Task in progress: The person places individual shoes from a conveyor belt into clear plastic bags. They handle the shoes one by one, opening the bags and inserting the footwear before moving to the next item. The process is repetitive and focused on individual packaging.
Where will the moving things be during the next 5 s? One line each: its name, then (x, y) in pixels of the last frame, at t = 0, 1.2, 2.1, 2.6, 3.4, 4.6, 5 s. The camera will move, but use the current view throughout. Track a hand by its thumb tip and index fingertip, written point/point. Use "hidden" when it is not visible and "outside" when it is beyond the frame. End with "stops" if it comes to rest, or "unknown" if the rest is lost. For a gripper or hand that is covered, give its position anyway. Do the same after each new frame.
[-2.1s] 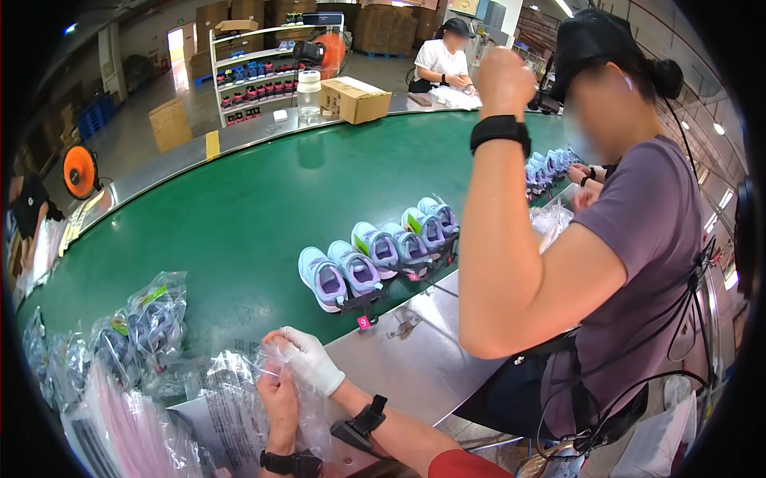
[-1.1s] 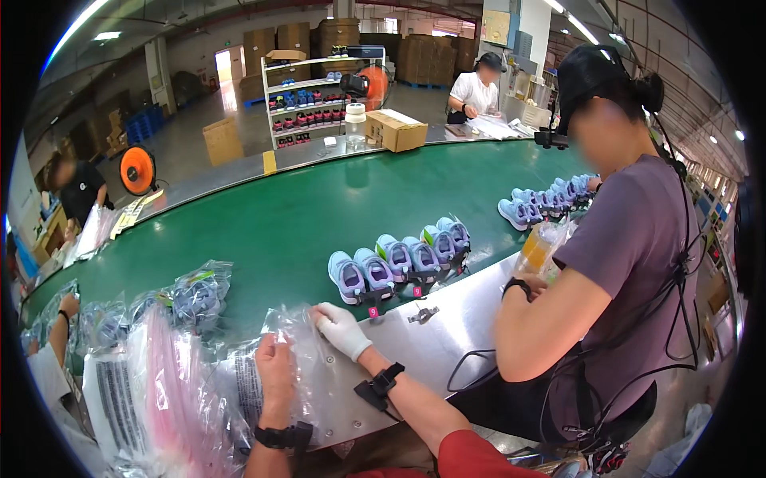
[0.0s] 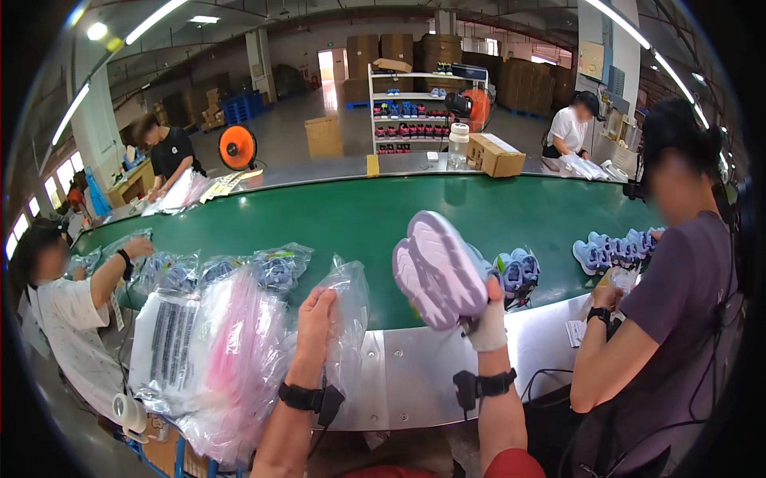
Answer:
pair of light blue and lilac sneakers: (439, 272) (372, 296) (348, 266) (321, 259) stops
pair of light blue and lilac sneakers: (480, 274) (480, 274) (480, 274) (480, 274) (480, 274) (464, 264) (367, 309)
clear plastic bag: (339, 323) (379, 309) (357, 272) (321, 263) stops
clear plastic bag: hidden hidden hidden (346, 346) (423, 350) (380, 306) (374, 315)
left hand: (331, 292)/(335, 298) (418, 342)/(415, 337) (399, 343)/(391, 344) (324, 299)/(330, 312) (449, 411)/(449, 407) (338, 277)/(339, 290) (415, 294)/(406, 301)
right hand: (493, 275)/(464, 262) (375, 325)/(384, 319) (323, 276)/(331, 270) (352, 315)/(344, 315) (389, 338)/(389, 332) (515, 259)/(479, 254) (377, 353)/(383, 341)

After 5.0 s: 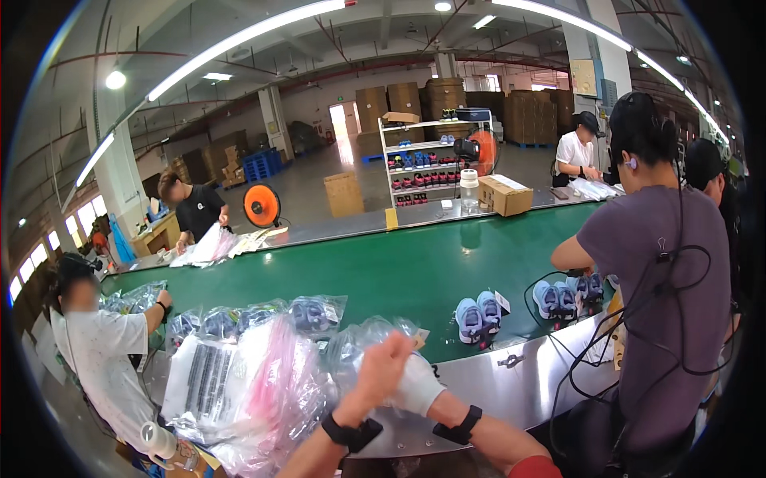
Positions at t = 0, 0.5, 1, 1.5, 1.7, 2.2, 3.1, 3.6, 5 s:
pair of light blue and lilac sneakers: (365, 349) (369, 355) (378, 351) (336, 309) stops
pair of light blue and lilac sneakers: (478, 317) (478, 317) (478, 317) (478, 317) (478, 317) (478, 317) (478, 317) (440, 312) (394, 342)
clear plastic bag: (365, 353) (369, 358) (380, 368) (287, 317) stops
clear plastic bag: hidden hidden hidden (355, 361) (370, 385) (386, 374) (384, 353) (386, 348) (405, 347)
left hand: (404, 335)/(398, 341) (398, 335)/(394, 343) (440, 411)/(436, 410) (358, 362)/(358, 365) (351, 352)/(354, 354) (354, 345)/(356, 345) (342, 345)/(341, 331) (351, 336)/(350, 331) (423, 398)/(426, 391)
right hand: (378, 387)/(384, 377) (368, 392)/(367, 377) (367, 357)/(370, 347) (338, 351)/(341, 348) (372, 362)/(363, 366) (414, 356)/(418, 343) (373, 365)/(373, 360) (418, 342)/(431, 332) (385, 365)/(395, 354)

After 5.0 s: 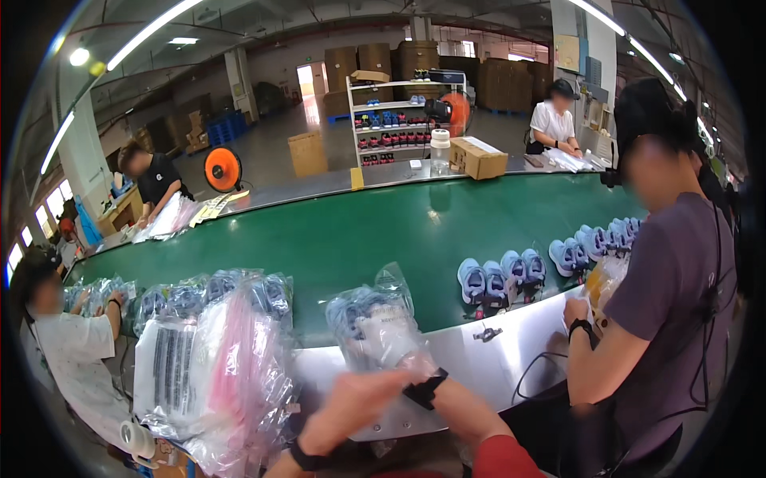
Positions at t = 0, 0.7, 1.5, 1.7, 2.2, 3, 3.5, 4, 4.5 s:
pair of light blue and lilac sneakers: (363, 317) (304, 285) stops
clear plastic bag: (375, 323) (298, 295) stops
bunch of clear bags with pink strips: hidden (242, 357) (242, 357) (243, 358) (240, 364) (209, 354) (187, 360) (173, 381) (132, 336)
left hand: (395, 383)/(398, 375) (221, 398)/(211, 371) (232, 351)/(234, 355) (231, 338)/(238, 348) (242, 347)/(240, 349) (196, 345)/(200, 334) (163, 361)/(174, 352) (131, 355)/(132, 357) (86, 224)/(88, 246)
right hand: (354, 341)/(365, 327) (341, 337)/(346, 336) (366, 358)/(367, 356) (368, 358)/(369, 356) (373, 360)/(374, 360) (374, 349)/(373, 352) (200, 404)/(181, 378) (223, 404)/(206, 381) (297, 350)/(295, 337)

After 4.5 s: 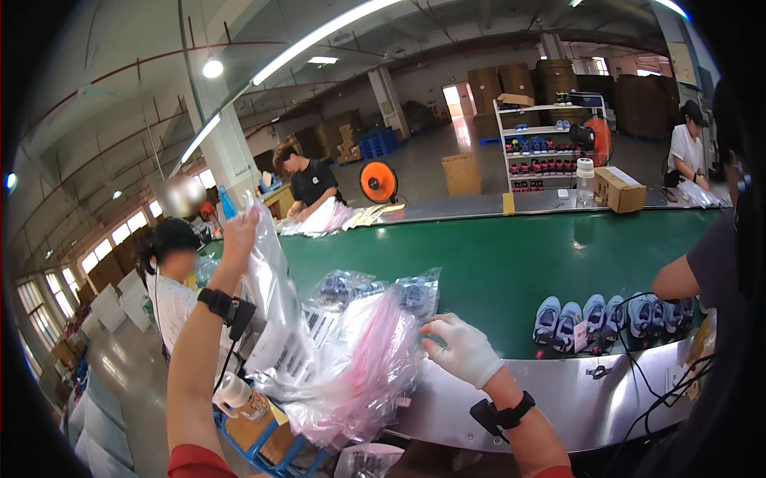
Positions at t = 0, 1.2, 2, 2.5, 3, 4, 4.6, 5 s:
pair of light blue and lilac sneakers: (558, 323) (558, 323) (558, 323) (538, 315) (527, 318) (478, 280) hidden hidden
bunch of clear bags with pink strips: (278, 305) (532, 333) (479, 298) (482, 299) (483, 300) (502, 299) (483, 312) (492, 303)
left hand: (256, 211)/(255, 228) (529, 408)/(535, 403) (467, 262)/(461, 259) (467, 271)/(461, 268) (483, 267)/(475, 266) (501, 321)/(488, 312) (489, 269)/(496, 279) (485, 255)/(482, 261)
right hand: (428, 342)/(429, 332) (484, 334)/(489, 322) (537, 315)/(545, 310) (512, 329)/(522, 329) (560, 329)/(559, 318) (443, 294)/(448, 290) (496, 302)/(490, 310) (520, 310)/(533, 295)

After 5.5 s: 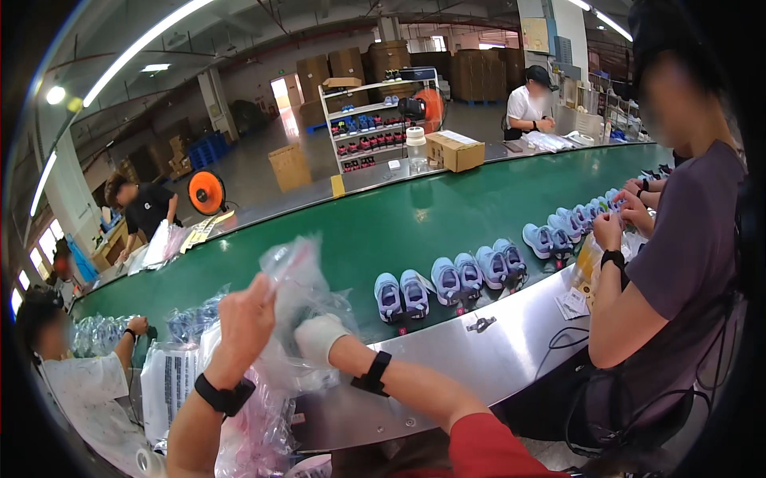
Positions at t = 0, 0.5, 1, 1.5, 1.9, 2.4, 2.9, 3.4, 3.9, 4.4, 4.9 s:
pair of light blue and lilac sneakers: (401, 295) (400, 293) (418, 276) (348, 316) (360, 311) (326, 291) hidden hidden hidden hidden (270, 298)
pair of light blue and lilac sneakers: (456, 278) (456, 278) (456, 278) (456, 278) (456, 278) (456, 278) (456, 278) (456, 278) (456, 278) (408, 287) (406, 291)
bunch of clear bags with pink strips: (297, 305) (320, 294) (324, 306) (347, 287) (350, 295) (303, 286) (315, 309) (327, 300) (302, 297) (331, 294) (329, 299)
left hand: (271, 290)/(264, 290) (296, 273)/(287, 273) (309, 274)/(301, 277) (346, 271)/(345, 270) (329, 304)/(321, 305) (303, 275)/(300, 284) (303, 273)/(316, 277) (321, 273)/(322, 279) (277, 281)/(268, 288) (307, 276)/(297, 282) (316, 262)/(309, 273)
right hand: (303, 344)/(303, 338) (387, 326)/(398, 317) (479, 264)/(441, 263) (329, 340)/(330, 340) (334, 339)/(330, 331) (284, 293)/(285, 290) (319, 312)/(316, 320) (326, 327)/(310, 309) (308, 346)/(305, 337) (391, 313)/(405, 304) (478, 291)/(446, 271)

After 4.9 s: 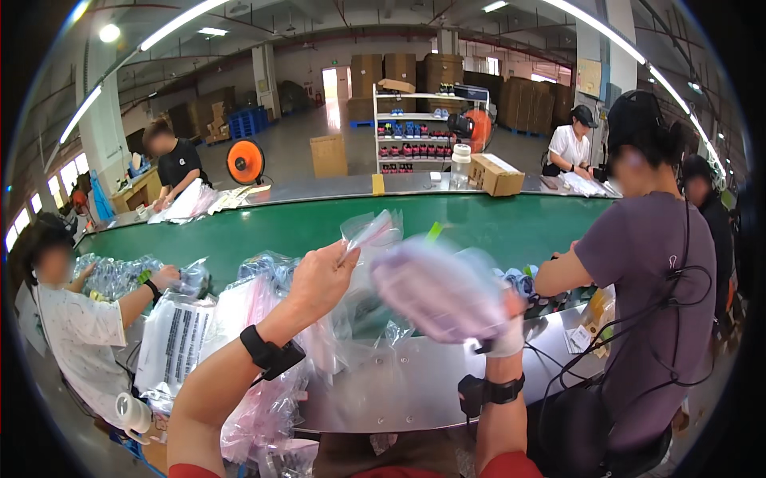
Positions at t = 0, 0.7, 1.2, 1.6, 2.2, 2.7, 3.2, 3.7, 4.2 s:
pair of light blue and lilac sneakers: (439, 290) (367, 336) (334, 261) (306, 270) stops
pair of light blue and lilac sneakers: (502, 286) (502, 286) (502, 286) (502, 286) (502, 286) (502, 286) (432, 295) (467, 259) (380, 312)
bunch of clear bags with pink strips: (359, 287) (420, 307) (359, 271) (365, 289) (377, 288) (338, 291) (354, 290) (367, 295) (412, 277)
left hand: (355, 250)/(344, 259) (428, 319)/(413, 316) (358, 287)/(348, 286) (357, 261)/(365, 268) (368, 268)/(369, 269) (325, 274)/(316, 282) (339, 255)/(327, 263) (359, 262)/(349, 269) (427, 281)/(418, 284)
right hand: (499, 304)/(473, 282) (337, 342)/(333, 328) (322, 275)/(323, 274) (352, 298)/(347, 299) (372, 314)/(373, 299) (331, 325)/(333, 321) (406, 323)/(424, 313) (527, 268)/(489, 256) (350, 359)/(347, 331)

